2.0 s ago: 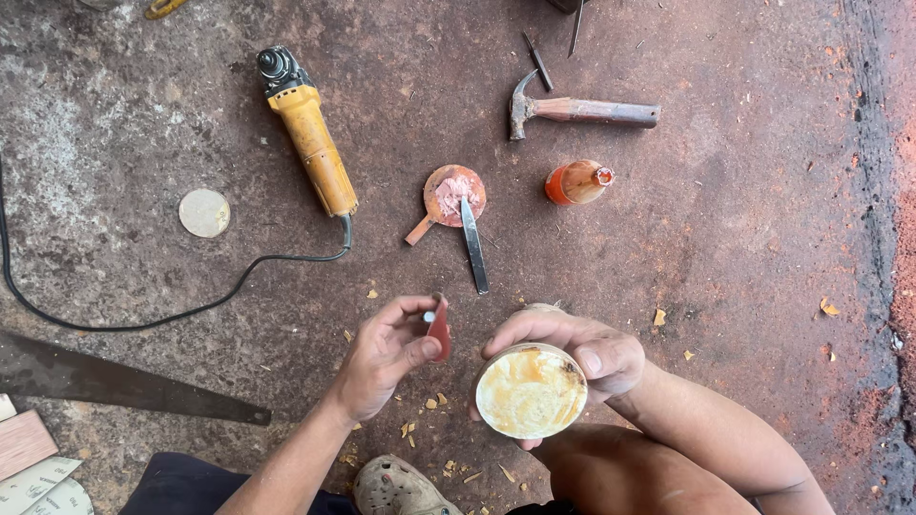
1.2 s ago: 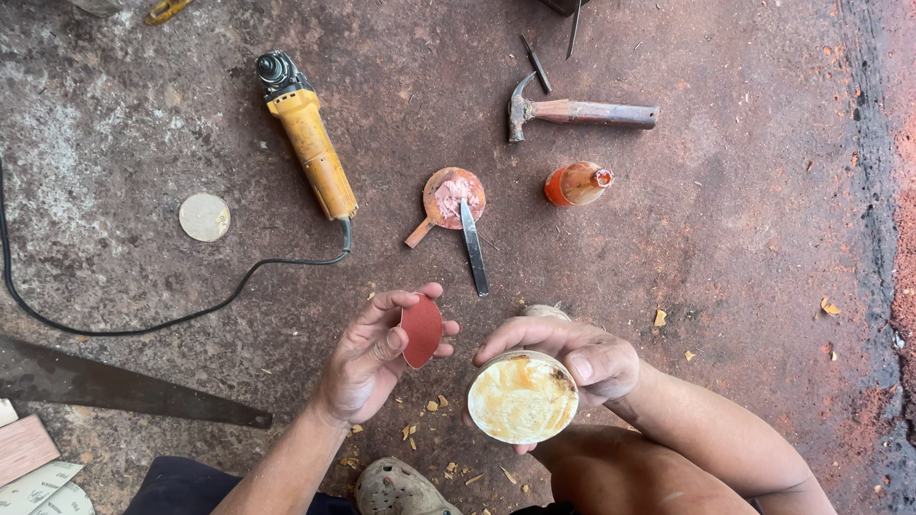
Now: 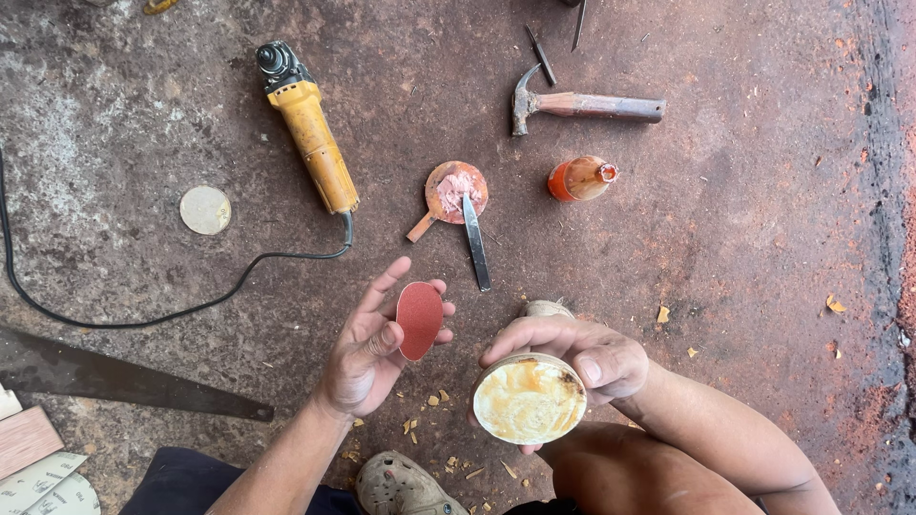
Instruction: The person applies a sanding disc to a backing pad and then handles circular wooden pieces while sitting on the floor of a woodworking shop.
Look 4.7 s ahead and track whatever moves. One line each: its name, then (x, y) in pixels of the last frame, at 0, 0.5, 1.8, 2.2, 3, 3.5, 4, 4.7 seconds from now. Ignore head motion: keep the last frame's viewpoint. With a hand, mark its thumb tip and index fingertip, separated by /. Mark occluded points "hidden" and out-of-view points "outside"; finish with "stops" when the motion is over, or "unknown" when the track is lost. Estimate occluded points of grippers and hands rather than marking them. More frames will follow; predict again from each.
red sandpaper disc with pale back: (418, 320) (423, 322) (422, 327) (416, 324) (431, 303) (440, 305) (425, 309) (448, 289)
round wooden backing pad: (530, 399) (534, 402) (535, 403) (535, 403) (501, 276) (478, 285) (442, 300) (453, 303)
left hand: (395, 332)/(407, 261) (398, 331)/(424, 303) (399, 328)/(428, 300) (384, 321)/(420, 293) (416, 304)/(409, 275) (422, 303)/(449, 283) (390, 289)/(451, 273) (456, 321)/(458, 292)
right hand: (591, 364)/(489, 354) (596, 367)/(494, 359) (600, 368)/(496, 365) (597, 366)/(491, 359) (545, 269)/(478, 244) (514, 287)/(470, 251) (452, 336)/(440, 276) (470, 315)/(466, 277)

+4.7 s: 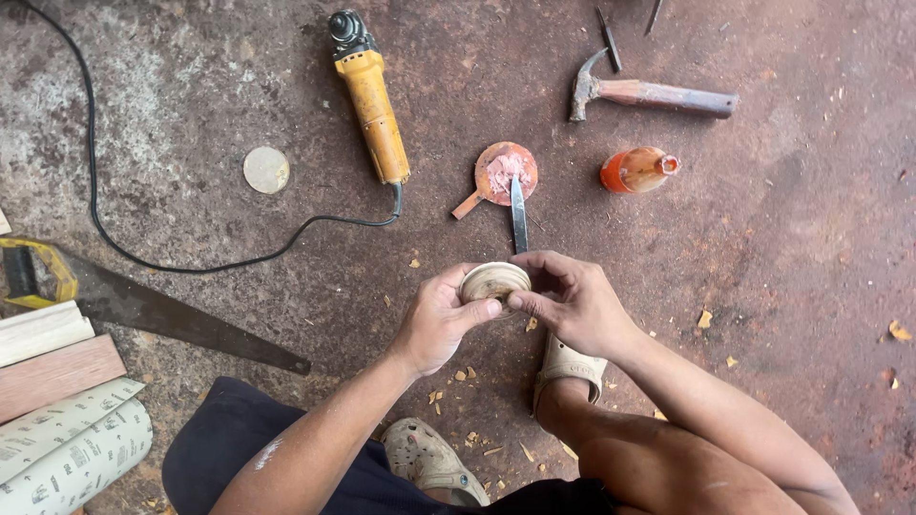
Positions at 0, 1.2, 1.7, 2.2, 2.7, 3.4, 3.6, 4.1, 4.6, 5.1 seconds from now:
red sandpaper disc with pale back: (492, 270) (482, 276) (515, 244) (477, 246) (479, 240) (504, 241) (495, 247) (474, 240) (497, 250) (484, 279)
round wooden backing pad: (495, 285) (495, 274) (522, 249) (486, 250) (488, 242) (509, 245) (503, 248) (489, 243) (507, 253) (501, 248)
left hand: (497, 303)/(501, 275) (463, 295)/(490, 243) (513, 305)/(500, 214) (472, 261)/(480, 199) (447, 250)/(463, 197) (491, 311)/(489, 208) (479, 294)/(479, 204) (433, 251)/(476, 205) (503, 309)/(494, 212) (450, 280)/(484, 215)
right hand: (512, 298)/(511, 261) (496, 306)/(501, 249) (534, 269)/(539, 223) (506, 295)/(535, 242) (512, 292)/(541, 236) (508, 266)/(513, 212) (498, 285)/(530, 230) (487, 291)/(526, 230) (501, 283)/(529, 225) (521, 296)/(529, 264)

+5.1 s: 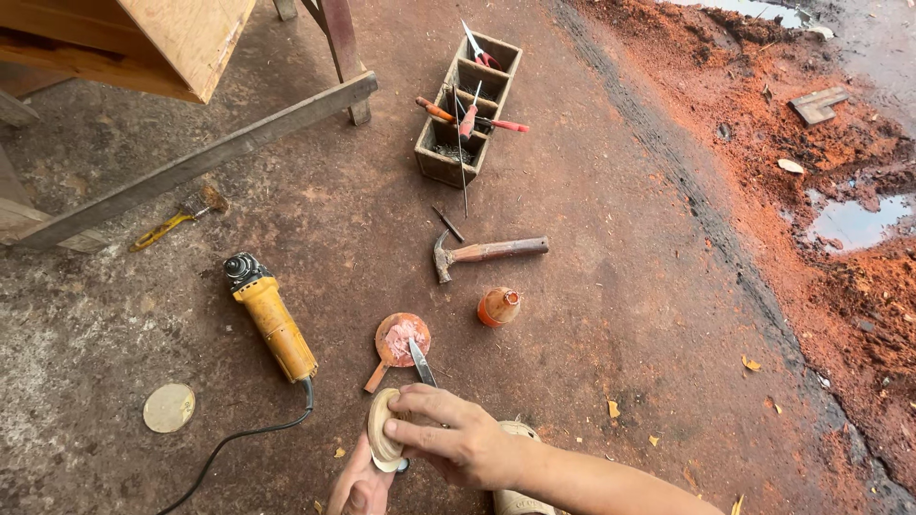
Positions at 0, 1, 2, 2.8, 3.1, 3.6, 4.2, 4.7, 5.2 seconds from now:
red sandpaper disc with pale back: (384, 458) (386, 443) (398, 427) (402, 418) (391, 440) (415, 430) (414, 426) (403, 434) (423, 425)
round wooden backing pad: (385, 425) (395, 436) (404, 426) (409, 416) (401, 431) (421, 428) (422, 426) (412, 428) (429, 416)
left hand: (354, 476)/(376, 407) (387, 445)/(379, 406) (417, 473)/(393, 410) (427, 480)/(397, 413) (376, 465)/(382, 407) (426, 477)/(404, 414) (427, 477)/(410, 420) (406, 476)/(388, 404) (449, 502)/(415, 414)
right hand: (414, 453)/(393, 424) (404, 461)/(397, 407) (408, 429)/(394, 410) (413, 422)/(399, 409) (417, 457)/(407, 411) (425, 428)/(414, 417) (428, 411)/(418, 429) (417, 466)/(418, 401) (433, 409)/(421, 417)

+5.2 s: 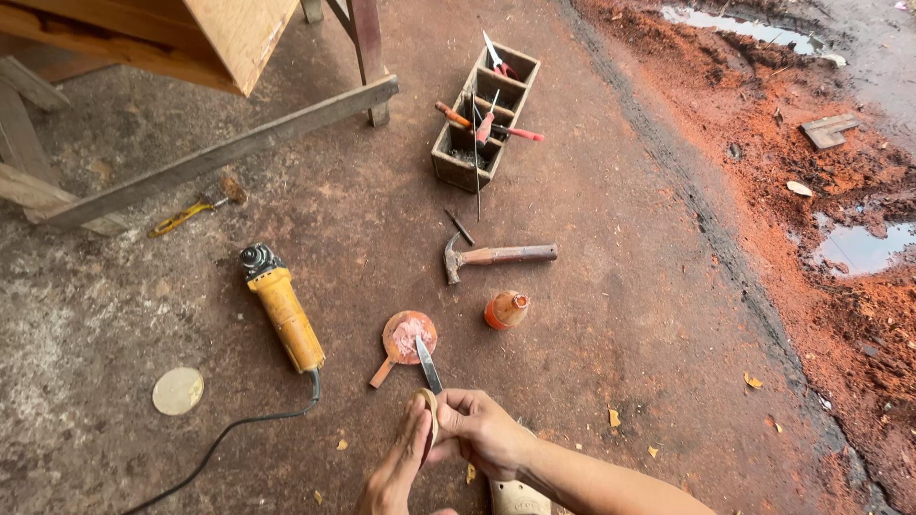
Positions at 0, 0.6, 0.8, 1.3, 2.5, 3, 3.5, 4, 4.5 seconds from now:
red sandpaper disc with pale back: (426, 426) (405, 428) (411, 427) (421, 425) (457, 416) (417, 431) (410, 440) (413, 454) (419, 455)
round wooden backing pad: (432, 418) (413, 426) (421, 423) (430, 423) (462, 408) (422, 427) (425, 429) (428, 439) (436, 428)
left hand: (446, 505)/(418, 415) (442, 477)/(396, 405) (433, 480)/(403, 409) (438, 484)/(414, 419) outside/(393, 438) (448, 508)/(403, 421) (399, 480)/(419, 418) (372, 476)/(425, 418) (389, 476)/(429, 424)
right hand: (437, 411)/(424, 419) (421, 429)/(407, 413) (434, 415)/(412, 400) (439, 427)/(419, 405) (489, 381)/(439, 403) (433, 453)/(421, 415) (433, 466)/(429, 401) (440, 474)/(426, 412) (436, 462)/(431, 397)

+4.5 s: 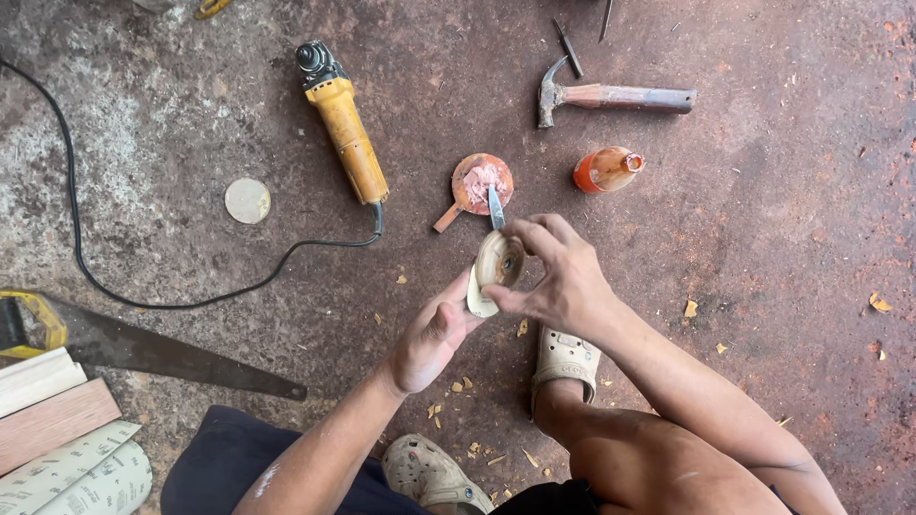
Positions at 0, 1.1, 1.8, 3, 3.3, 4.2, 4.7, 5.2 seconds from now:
red sandpaper disc with pale back: (478, 292) (472, 285) (483, 273) (470, 284) (467, 287) (450, 275) (385, 261) (332, 287)
round wooden backing pad: (499, 263) (495, 276) (489, 271) (475, 285) (472, 288) (456, 273) (409, 273) (357, 295)
small dark bottle cap: (450, 303) (450, 303) (450, 303) (450, 303) (450, 303) (450, 303) (450, 303) (513, 256)
left hand: (444, 313)/(493, 256) (429, 295)/(490, 246) (497, 364)/(469, 245) (489, 323)/(467, 254) (473, 296)/(454, 222) (435, 314)/(439, 245) (298, 270)/(408, 250) (237, 310)/(355, 271)
right hand: (489, 296)/(506, 227) (498, 310)/(498, 244) (495, 293)/(484, 250) (440, 293)/(436, 254) (478, 301)/(469, 262) (461, 281)/(457, 254) (484, 267)/(481, 251) (453, 322)/(434, 298)

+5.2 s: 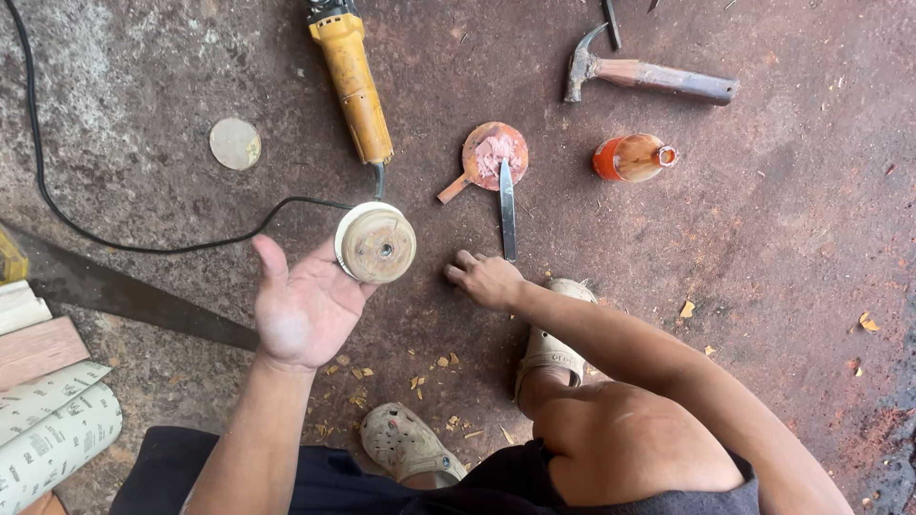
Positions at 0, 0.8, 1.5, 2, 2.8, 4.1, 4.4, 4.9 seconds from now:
red sandpaper disc with pale back: (353, 232) (407, 225) (434, 222) (468, 237) (475, 262) (465, 256) stops
round wooden backing pad: (379, 246) (428, 242) (452, 240) (487, 250) (490, 245) (488, 261) (511, 250) (578, 260)
small dark bottle cap: (536, 240) (677, 166) (659, 157) (676, 153) stops
left hand: (247, 240)/(379, 219) (322, 214)/(429, 219) (360, 208)/(455, 221) (404, 227)/(492, 226) (426, 253)/(497, 220) (392, 236)/(487, 228) (391, 230)/(481, 231) (372, 221)/(467, 222)
right hand: (460, 291)/(444, 263) (658, 181)/(684, 161) (647, 172)/(664, 159) (500, 292)/(506, 231) (479, 279)/(490, 225) (481, 299)/(484, 245) (503, 284)/(506, 233) (617, 256)/(571, 207)

